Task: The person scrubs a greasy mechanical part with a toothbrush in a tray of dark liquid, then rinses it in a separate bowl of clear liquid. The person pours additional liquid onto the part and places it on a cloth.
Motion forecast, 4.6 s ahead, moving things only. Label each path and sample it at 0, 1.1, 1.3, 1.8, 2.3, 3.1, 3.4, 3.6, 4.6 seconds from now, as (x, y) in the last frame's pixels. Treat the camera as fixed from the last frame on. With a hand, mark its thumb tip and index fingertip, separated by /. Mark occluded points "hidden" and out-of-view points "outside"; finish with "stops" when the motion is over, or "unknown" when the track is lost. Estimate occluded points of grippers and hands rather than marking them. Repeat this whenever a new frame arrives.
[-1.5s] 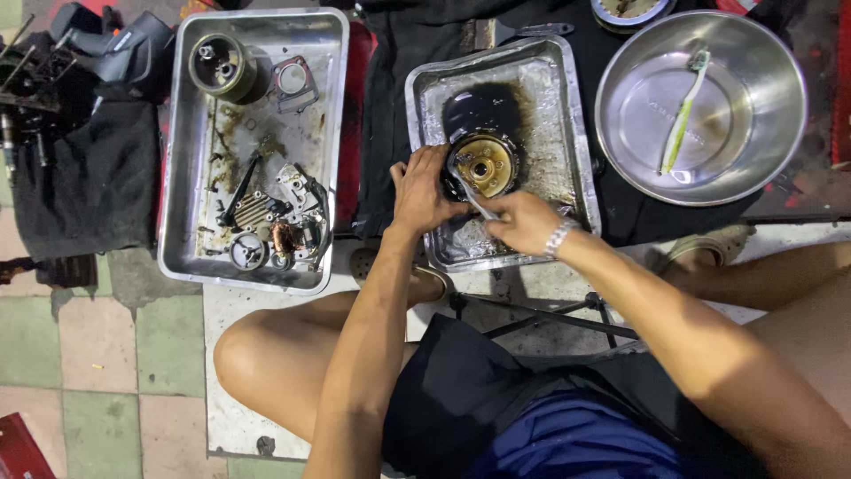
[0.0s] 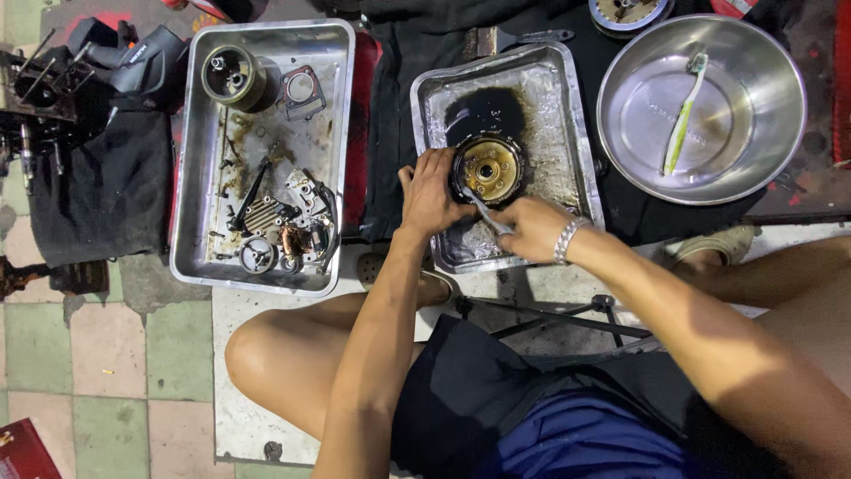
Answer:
round greasy clutch gear housing: (488, 169) (489, 169) (490, 171) (491, 165) (484, 158) (460, 155) (481, 152) (493, 155) (491, 142)
grey and white toothbrush: (488, 214) (498, 181) (530, 178) (564, 192) (562, 194) (559, 189) (551, 177) (547, 163) (531, 189)
left hand: (473, 214)/(450, 147) (482, 212)/(451, 148) (481, 213)/(452, 148) (498, 216)/(487, 174) (468, 148)/(471, 145) (467, 174)/(427, 147) (498, 193)/(435, 144) (501, 199)/(445, 142) (512, 190)/(448, 137)
right hand: (498, 239)/(489, 222) (528, 204)/(511, 189) (555, 206)/(554, 201) (575, 227)/(569, 187) (568, 226)/(579, 210) (565, 218)/(570, 195) (563, 211)/(568, 188) (557, 194)/(560, 172) (548, 224)/(540, 188)

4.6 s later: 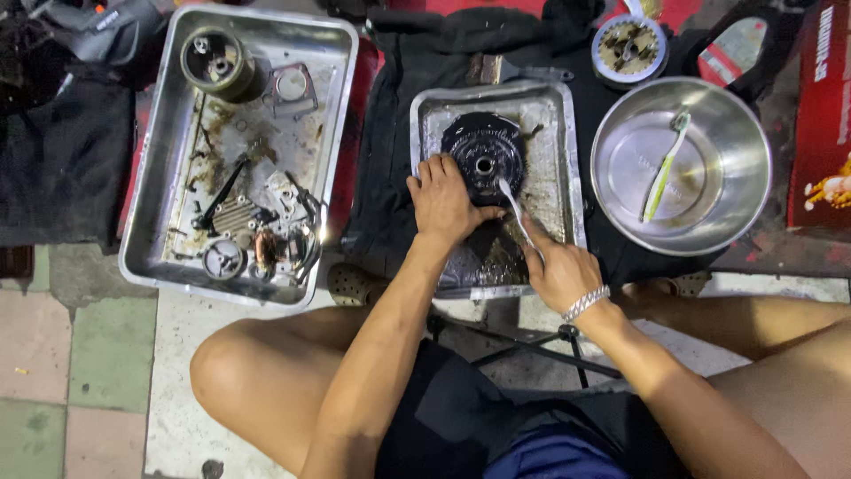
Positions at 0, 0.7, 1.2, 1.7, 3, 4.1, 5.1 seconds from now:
grey and white toothbrush: (519, 216) (511, 175) (509, 177) (522, 188) (523, 173) (513, 173) (523, 199)
right hand: (532, 252)/(527, 216) (518, 209)/(514, 175) (520, 217)/(517, 179) (535, 229)/(531, 192) (536, 211)/(531, 178) (526, 211)/(520, 181) (532, 239)/(527, 196)

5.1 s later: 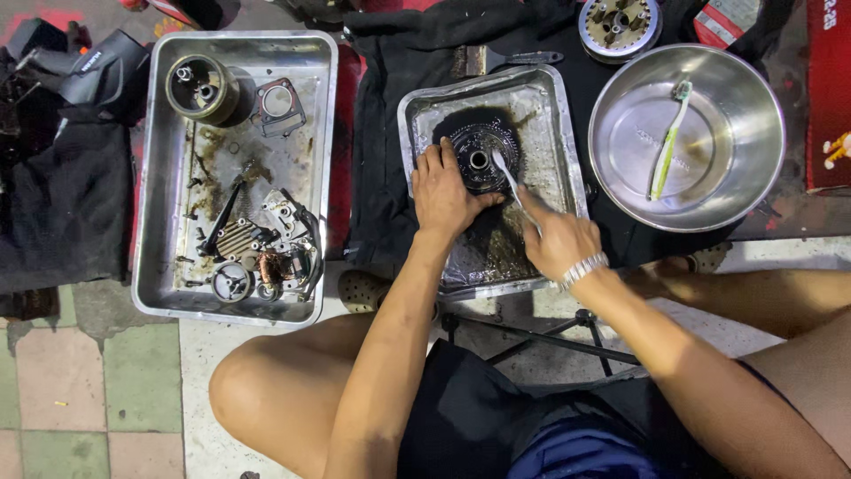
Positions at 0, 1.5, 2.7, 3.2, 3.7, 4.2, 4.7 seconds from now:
round greasy clutch gear housing: (480, 160) (480, 163) (455, 178) (466, 174) (478, 175) stops
grey and white toothbrush: (513, 186) (523, 178) (521, 196) (497, 212) (495, 227) (507, 193) (520, 194)
left hand: (498, 200)/(439, 138) (500, 203)/(440, 144) (474, 217)/(416, 151) (474, 216)/(431, 146) (483, 219)/(439, 151) (496, 211)/(438, 154) (501, 213)/(441, 156)
right hand: (527, 227)/(518, 183) (523, 224)/(523, 176) (531, 231)/(530, 194) (513, 254)/(512, 218) (508, 253)/(505, 217) (517, 244)/(517, 206) (529, 244)/(529, 193)

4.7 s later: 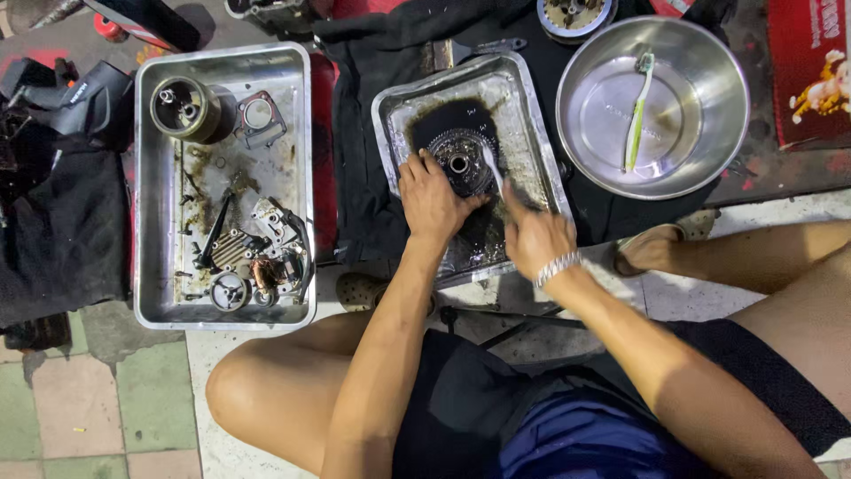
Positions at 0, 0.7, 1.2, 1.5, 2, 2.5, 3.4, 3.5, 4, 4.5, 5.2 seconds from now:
round greasy clutch gear housing: (460, 164) (462, 164) (462, 162) (468, 166) (466, 163) (469, 164) (471, 164) (472, 163) (474, 165) (470, 164) (475, 176)
grey and white toothbrush: (499, 180) (484, 177) (486, 159) (519, 194) (511, 192) (509, 165) (524, 151) (519, 150) (515, 145) (536, 189) (512, 175)
left hand: (483, 200)/(419, 150) (480, 199)/(421, 149) (484, 200)/(423, 148) (468, 211)/(436, 134) (474, 206)/(425, 141) (466, 212)/(432, 136) (468, 212)/(434, 135) (468, 212)/(435, 135) (471, 212)/(435, 135) (468, 211)/(433, 137) (499, 213)/(429, 175)
right hand: (512, 228)/(508, 178) (504, 216)/(497, 183) (503, 192)/(490, 156) (538, 229)/(525, 193) (538, 218)/(514, 184) (525, 184)/(499, 160) (557, 173)/(525, 147) (551, 172)/(524, 149) (551, 167)/(520, 143) (556, 222)/(539, 191) (523, 213)/(514, 175)

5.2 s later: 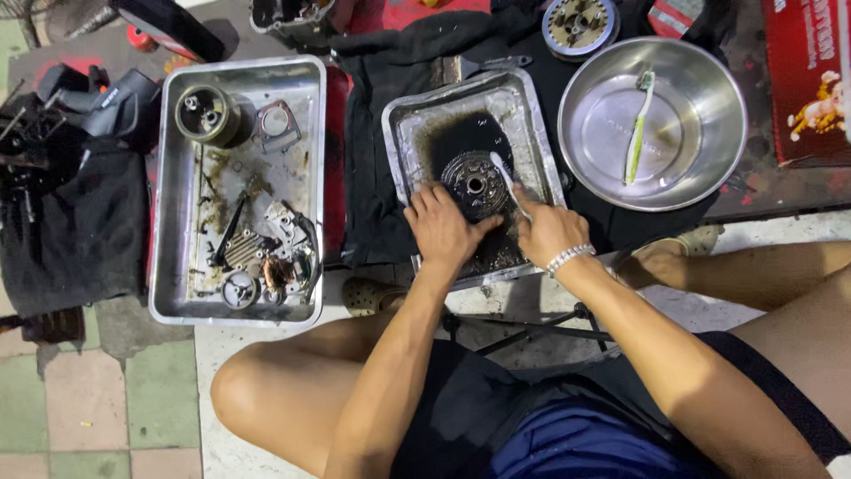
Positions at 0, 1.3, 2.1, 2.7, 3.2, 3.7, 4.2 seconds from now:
round greasy clutch gear housing: (475, 185) (459, 180) (462, 183) (461, 174) (465, 179) (468, 174) (467, 172)
grey and white toothbrush: (511, 185) (496, 179) (502, 204) (499, 176) (486, 175) (486, 189) (505, 202)
left hand: (498, 221)/(431, 183) (472, 220)/(426, 158) (485, 222)/(423, 160) (476, 213)/(417, 170) (474, 217)/(429, 160) (478, 213)/(430, 159) (483, 209)/(429, 167)
right hand: (521, 222)/(512, 185) (505, 216)/(502, 181) (509, 240)/(509, 206) (514, 212)/(508, 179) (493, 209)/(488, 171) (496, 225)/(495, 193) (518, 247)/(515, 203)

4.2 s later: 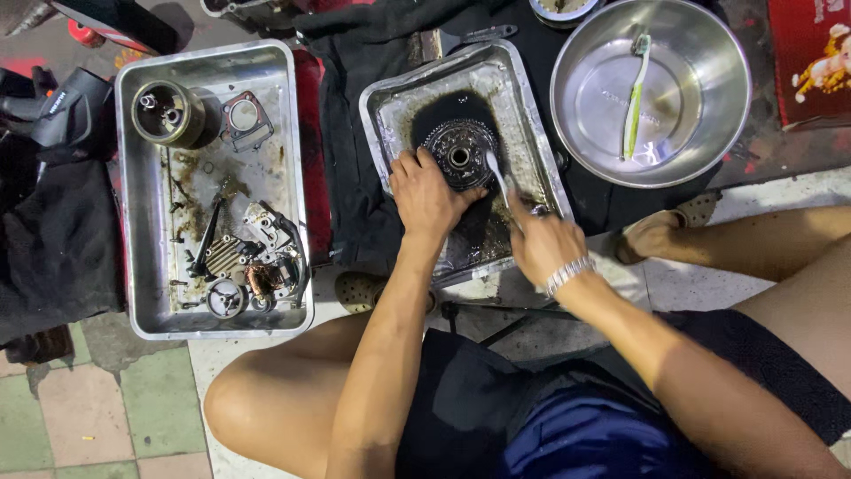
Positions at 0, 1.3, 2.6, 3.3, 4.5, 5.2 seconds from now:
round greasy clutch gear housing: (460, 156) (452, 171) (457, 169) (459, 171) (468, 167) (469, 166)
grey and white toothbrush: (503, 186) (482, 220) (496, 175) (500, 178) (509, 206) (490, 220)
left hand: (480, 194)/(420, 153) (468, 208)/(409, 153) (473, 211)/(417, 154) (470, 212)/(418, 155) (464, 213)/(427, 161) (458, 209)/(428, 158)
right hand: (518, 233)/(513, 187) (498, 248)/(483, 210) (502, 216)/(501, 179) (514, 217)/(504, 178) (517, 249)/(513, 214) (514, 262)/(504, 229)

